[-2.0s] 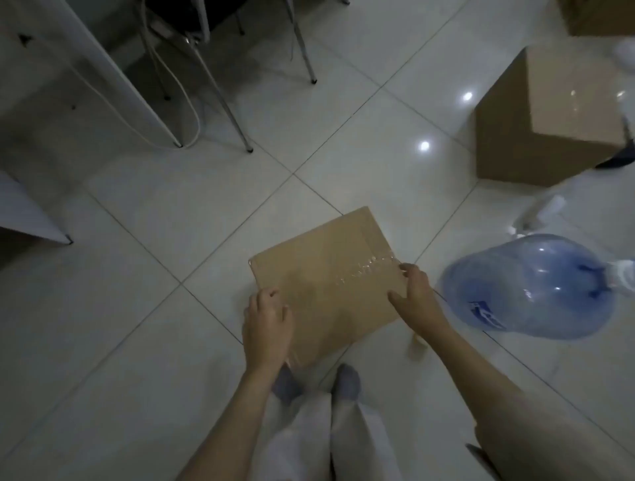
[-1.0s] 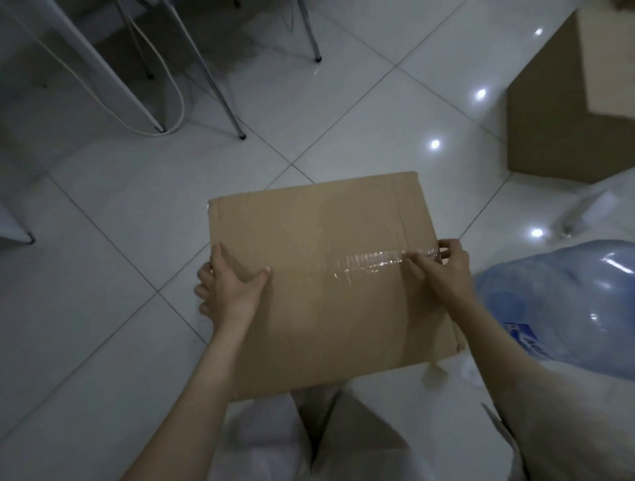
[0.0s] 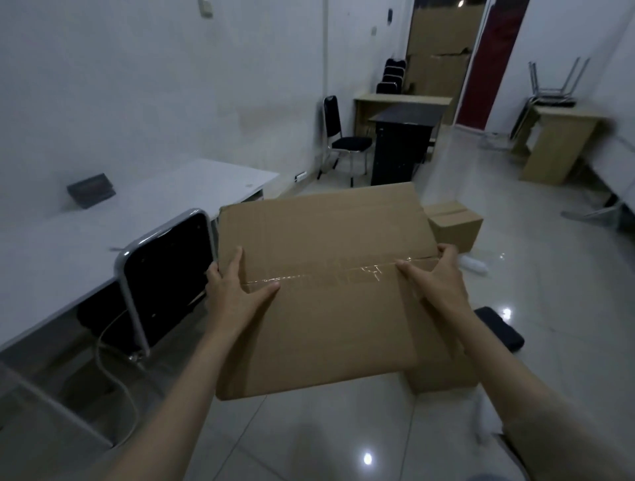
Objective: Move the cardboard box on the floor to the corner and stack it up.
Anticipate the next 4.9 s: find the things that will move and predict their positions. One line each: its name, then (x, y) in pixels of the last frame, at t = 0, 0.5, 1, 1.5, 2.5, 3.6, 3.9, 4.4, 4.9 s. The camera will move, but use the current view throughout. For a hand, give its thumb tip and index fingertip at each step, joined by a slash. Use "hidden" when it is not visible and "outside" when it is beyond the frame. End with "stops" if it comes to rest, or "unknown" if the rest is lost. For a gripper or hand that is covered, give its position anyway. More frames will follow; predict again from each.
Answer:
cardboard box with clear tape: (332, 290) (358, 219) (349, 165) (342, 149) (288, 139) (261, 210) (261, 209) (263, 201) (263, 201)
left hand: (277, 280)/(235, 245) (320, 207)/(290, 183) (322, 159)/(301, 145) (321, 146)/(303, 139) (272, 144)/(257, 143) (251, 215)/(240, 218) (249, 216)/(241, 218) (246, 167)/(244, 165) (256, 112)/(256, 110)
right hand: (398, 259)/(431, 245) (404, 195)/(429, 190) (382, 152)/(401, 149) (364, 135)/(376, 133) (299, 131)/(305, 129) (272, 202)/(273, 202) (269, 200)/(270, 201) (260, 158)/(256, 159) (278, 111)/(275, 110)

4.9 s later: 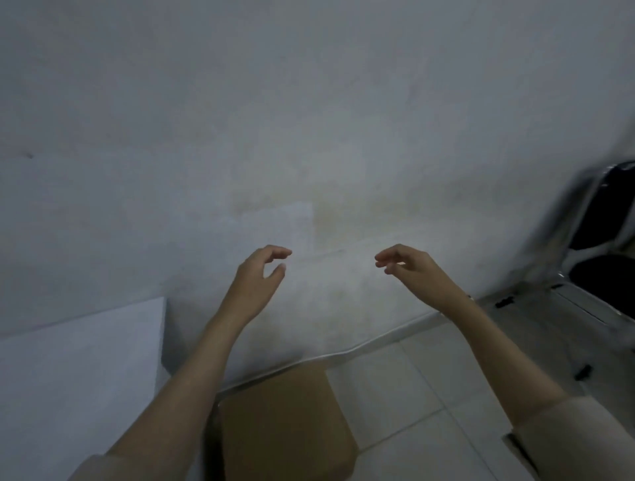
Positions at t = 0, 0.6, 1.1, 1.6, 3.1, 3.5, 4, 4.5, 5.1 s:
left hand: (286, 265)/(295, 254) outside unknown

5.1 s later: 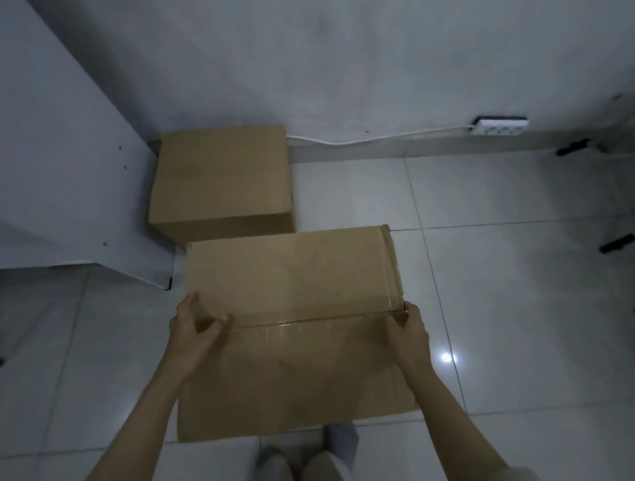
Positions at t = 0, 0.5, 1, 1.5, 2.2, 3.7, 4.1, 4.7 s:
cardboard box with printed side: (296, 332) (270, 307) (283, 313) stops
left hand: (225, 314)/(195, 291) (199, 278)/(181, 261) (190, 251)/(201, 242) (60, 144)/(69, 115) unknown
right hand: (390, 316)/(397, 302) (316, 278)/(333, 273) (264, 251)/(264, 249) (279, 176)/(268, 149) unknown

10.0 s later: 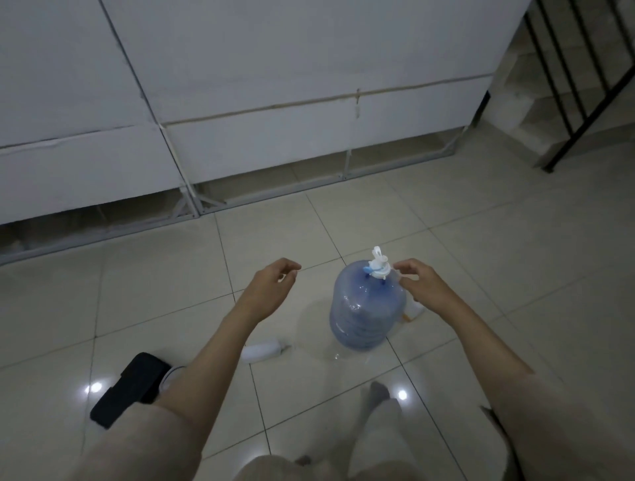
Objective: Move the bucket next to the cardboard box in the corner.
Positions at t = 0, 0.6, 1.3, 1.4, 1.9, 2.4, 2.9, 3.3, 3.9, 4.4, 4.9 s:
blue water jug (bucket): (366, 304) (366, 304) (366, 310) (367, 310) (339, 311) (255, 380) outside outside hidden hidden hidden
left hand: (293, 270)/(300, 268) (344, 240)/(348, 238) (381, 280)/(369, 268) (380, 279)/(369, 266) (336, 291)/(320, 284) (232, 378)/(203, 376) outside unknown
right hand: (400, 281)/(392, 269) (391, 254)/(396, 246) (369, 268)/(371, 267) (369, 266)/(370, 268) (323, 280)/(326, 282) (204, 385)/(201, 383) outside unknown

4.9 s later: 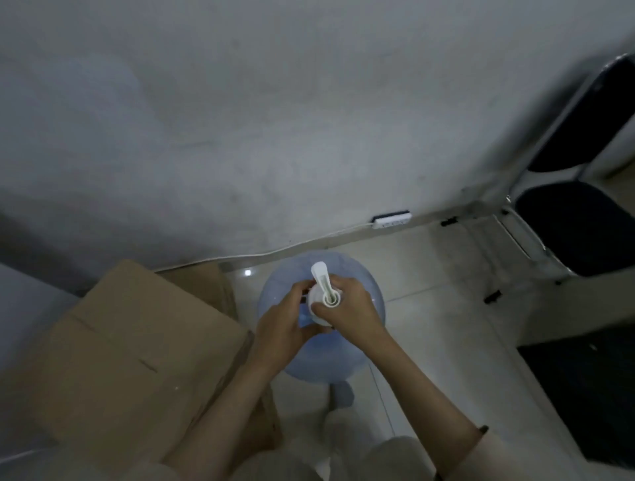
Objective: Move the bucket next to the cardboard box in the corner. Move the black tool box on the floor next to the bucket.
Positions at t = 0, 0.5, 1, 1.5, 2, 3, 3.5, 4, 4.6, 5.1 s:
blue water jug (bucket): (321, 315) (295, 291) (290, 283) (288, 285) (288, 285) hidden hidden hidden hidden hidden
left hand: (330, 319)/(317, 281) (286, 265)/(284, 254) (276, 266)/(277, 265) (261, 259)/(260, 253) outside unknown
right hand: (312, 294)/(312, 294) (286, 259)/(288, 263) (278, 247)/(277, 247) (274, 240)/(263, 228) (186, 401)/(155, 426) unknown

